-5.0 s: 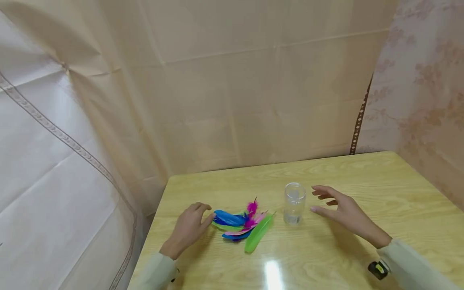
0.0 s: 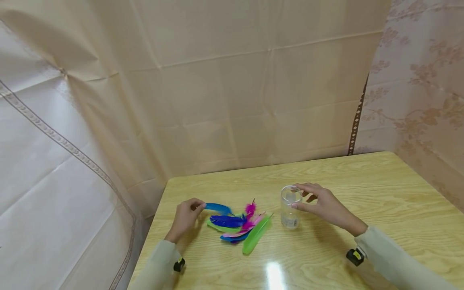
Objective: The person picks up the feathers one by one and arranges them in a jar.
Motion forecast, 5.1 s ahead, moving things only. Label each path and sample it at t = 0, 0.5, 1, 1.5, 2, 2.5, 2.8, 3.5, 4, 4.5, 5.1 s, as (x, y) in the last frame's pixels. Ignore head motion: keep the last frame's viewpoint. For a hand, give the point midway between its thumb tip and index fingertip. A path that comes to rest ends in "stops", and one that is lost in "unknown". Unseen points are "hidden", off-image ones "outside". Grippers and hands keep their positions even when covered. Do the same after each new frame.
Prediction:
light blue feather: (218, 208) (219, 204) (222, 200) (224, 197) (229, 195) (236, 191) (239, 188) (248, 180) (257, 178) (268, 178) (280, 182)
left hand: (207, 205) (206, 200) (208, 198) (210, 196) (215, 192) (221, 188) (224, 184) (232, 176) (240, 173) (250, 171) (263, 175)

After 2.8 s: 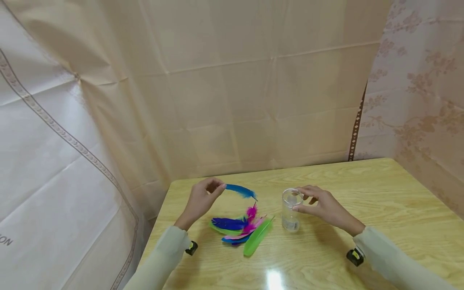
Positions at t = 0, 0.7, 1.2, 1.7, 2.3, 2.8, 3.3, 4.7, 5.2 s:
light blue feather: (241, 190) (250, 182) (259, 180) (269, 180) (281, 184) (285, 188) (290, 191) (295, 198) (295, 202)
left hand: (226, 186) (234, 177) (243, 174) (252, 173) (265, 177) (270, 180) (276, 183) (291, 190) (295, 195)

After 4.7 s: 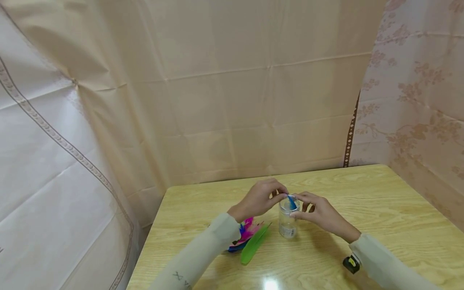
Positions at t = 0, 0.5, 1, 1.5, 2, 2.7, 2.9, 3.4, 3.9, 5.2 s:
light blue feather: (292, 204) (292, 208) (291, 215) stops
dark blue feather: (228, 230) (228, 230) (228, 230) (228, 230) (228, 230) (228, 230) (228, 230) (228, 230) (226, 227) (222, 223)
left hand: (288, 196) (293, 200) (291, 198) (274, 199) (249, 205) (227, 215) (220, 217) (212, 217) (213, 225) (211, 221)

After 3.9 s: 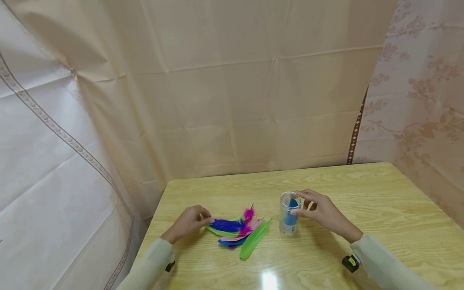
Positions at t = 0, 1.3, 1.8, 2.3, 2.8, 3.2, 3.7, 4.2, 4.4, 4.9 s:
dark blue feather: (226, 225) (222, 220) (220, 215) (221, 212) (220, 208) (220, 211) (220, 207) (221, 204) (220, 202) (225, 198)
left hand: (213, 220) (212, 216) (209, 211) (209, 208) (208, 204) (209, 204) (207, 202) (207, 198) (207, 196) (211, 193)

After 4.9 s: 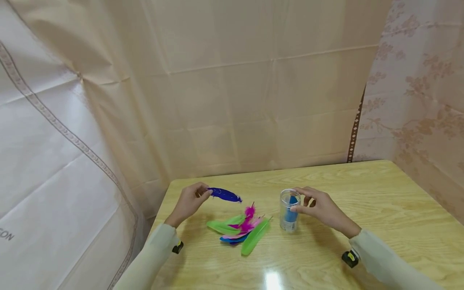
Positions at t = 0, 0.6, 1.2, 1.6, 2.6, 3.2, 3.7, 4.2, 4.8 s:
dark blue feather: (225, 195) (229, 191) (233, 186) (239, 183) (253, 180) (264, 182) (274, 183) (279, 185) (285, 191)
left hand: (212, 191) (216, 186) (220, 182) (225, 179) (236, 175) (248, 176) (258, 177) (265, 179) (274, 183)

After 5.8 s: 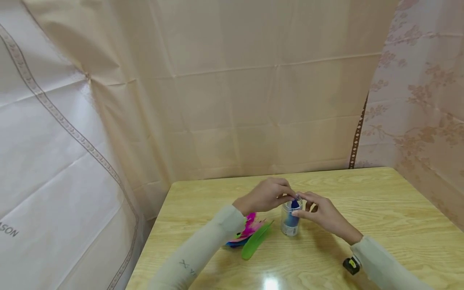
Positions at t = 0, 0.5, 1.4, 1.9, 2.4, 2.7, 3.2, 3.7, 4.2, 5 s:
left hand: (295, 199) (295, 197) (256, 202) (229, 215) (218, 221) (213, 224) (212, 229) (211, 226) (212, 226) (213, 223)

